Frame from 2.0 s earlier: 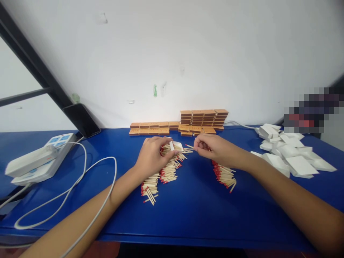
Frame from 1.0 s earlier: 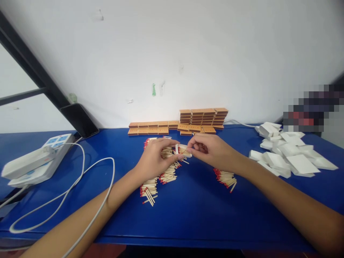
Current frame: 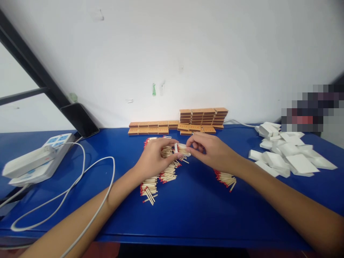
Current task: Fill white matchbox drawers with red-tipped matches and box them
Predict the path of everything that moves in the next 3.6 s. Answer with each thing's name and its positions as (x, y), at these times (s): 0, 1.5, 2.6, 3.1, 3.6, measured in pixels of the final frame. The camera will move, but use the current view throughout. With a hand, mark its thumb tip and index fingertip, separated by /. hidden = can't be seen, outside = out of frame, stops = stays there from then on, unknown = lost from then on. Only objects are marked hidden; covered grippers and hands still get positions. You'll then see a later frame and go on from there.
right hand: (188, 147)/(189, 148) (189, 152)/(190, 155) (190, 141)/(194, 146) (188, 143)/(191, 145) (189, 137)/(188, 140)

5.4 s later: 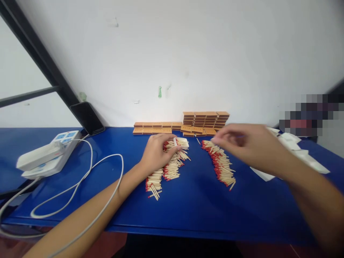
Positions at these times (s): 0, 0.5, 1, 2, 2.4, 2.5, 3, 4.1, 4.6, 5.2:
white matchbox drawer: (181, 143) (175, 141) (181, 146) (179, 142) (178, 140) (177, 141) (177, 140) (182, 145) (176, 138) (177, 139)
red-tipped match: hidden (185, 159) (193, 149) hidden hidden hidden hidden hidden hidden hidden
red-tipped match: hidden hidden (188, 158) (188, 158) (188, 158) (187, 156) (183, 149) (186, 145) hidden hidden
right hand: (203, 145)/(209, 148) (191, 158)/(193, 162) (198, 148)/(200, 152) (192, 159)/(194, 160) (193, 156)/(194, 158) (193, 155)/(195, 159) (186, 152)/(188, 155) (192, 144)/(192, 148) (190, 147)/(191, 149) (187, 151)/(189, 153)

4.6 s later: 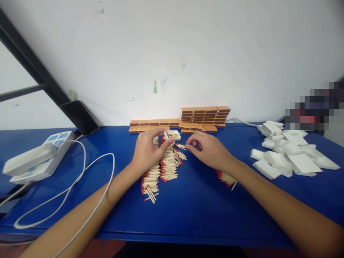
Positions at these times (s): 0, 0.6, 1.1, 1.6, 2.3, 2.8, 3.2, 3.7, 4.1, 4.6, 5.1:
white matchbox drawer: (173, 135) (174, 136) (173, 137) (174, 136) (174, 138) (173, 138) (173, 138) (173, 137) (174, 139) (173, 139) (178, 143)
left hand: (174, 140)/(170, 133) (175, 140)/(170, 133) (175, 141)/(170, 133) (175, 141)/(170, 134) (175, 142)/(171, 136) (175, 142)/(171, 134) (175, 141)/(171, 134) (176, 142)/(171, 134) (177, 143)/(171, 135) (175, 144)/(170, 135) (179, 147)/(174, 139)
right hand: (189, 144)/(189, 147) (186, 148)/(187, 150) (185, 150)/(187, 151) (185, 149)/(187, 153) (196, 138)/(194, 141) (194, 143)/(194, 146) (186, 144)/(185, 146) (189, 146)/(188, 147) (188, 146)/(188, 148) (193, 143)/(194, 147) (191, 139)/(192, 144)

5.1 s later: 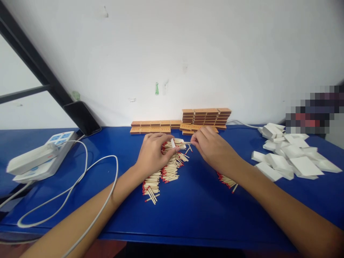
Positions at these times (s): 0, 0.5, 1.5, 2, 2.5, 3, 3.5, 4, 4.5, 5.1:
white matchbox drawer: (178, 144) (180, 146) (186, 149) (186, 149) (187, 149) (186, 148) (187, 147) (186, 150) (185, 148) (174, 137)
left hand: (179, 148)/(175, 140) (183, 150)/(177, 141) (188, 154)/(183, 144) (187, 152)/(183, 143) (187, 153)/(183, 142) (187, 152)/(182, 142) (187, 152)/(183, 142) (188, 156)/(184, 144) (187, 153)/(183, 142) (175, 141)/(170, 134)
right hand: (192, 141)/(192, 145) (192, 141)/(191, 145) (192, 142)/(192, 146) (191, 146)/(191, 149) (193, 144)/(194, 148) (191, 144)/(194, 148) (193, 144)/(192, 147) (188, 150)/(189, 152) (188, 148)/(189, 152) (194, 144)/(194, 146)

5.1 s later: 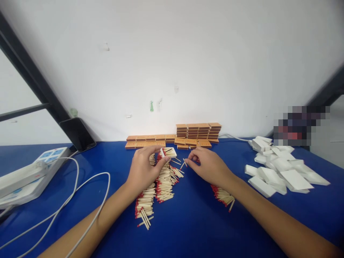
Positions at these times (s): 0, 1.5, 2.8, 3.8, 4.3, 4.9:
white matchbox drawer: (168, 153) (170, 156) (178, 163) (175, 158) (174, 156) (164, 149)
left hand: (169, 157)/(164, 150) (171, 160)/(167, 152) (180, 170)/(176, 158) (175, 163)/(170, 154) (174, 160)/(170, 152) (165, 153)/(161, 146)
right hand: (189, 159)/(189, 161) (190, 157)/(193, 162) (182, 165)/(185, 165) (237, 249)/(224, 233) unknown

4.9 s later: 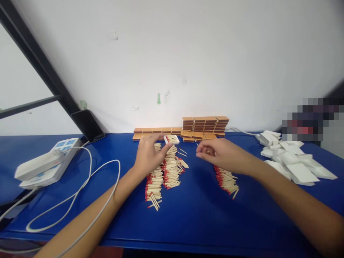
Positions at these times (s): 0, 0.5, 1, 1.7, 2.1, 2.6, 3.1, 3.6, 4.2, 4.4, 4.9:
white matchbox drawer: (172, 140) (173, 142) (176, 145) (174, 143) (174, 143) (175, 145) (184, 154) (176, 146) (181, 152) (185, 154) (176, 144)
red-tipped match: (183, 154) (182, 153) (187, 141) hidden hidden hidden hidden hidden hidden hidden hidden
small bunch of red-tipped matches: hidden hidden hidden (184, 163) (185, 163) (190, 158) (186, 151) (189, 159) (187, 145) (185, 150) hidden
left hand: (173, 144)/(169, 138) (174, 145)/(170, 138) (176, 149)/(172, 142) (174, 146)/(170, 140) (175, 147)/(170, 141) (176, 149)/(172, 143) (185, 159)/(182, 148) (178, 150)/(174, 144) (182, 155)/(178, 147) (187, 159)/(182, 148) (177, 149)/(174, 142)
right hand: (197, 157)/(200, 160) (188, 153)/(188, 156) (193, 141)/(194, 144) (187, 161)/(191, 162) (189, 162)/(192, 165) (195, 156)/(197, 159) (189, 151)/(191, 154) (191, 159)/(194, 159) (193, 144)/(195, 147) (189, 149)/(190, 152) (190, 155)/(191, 157)

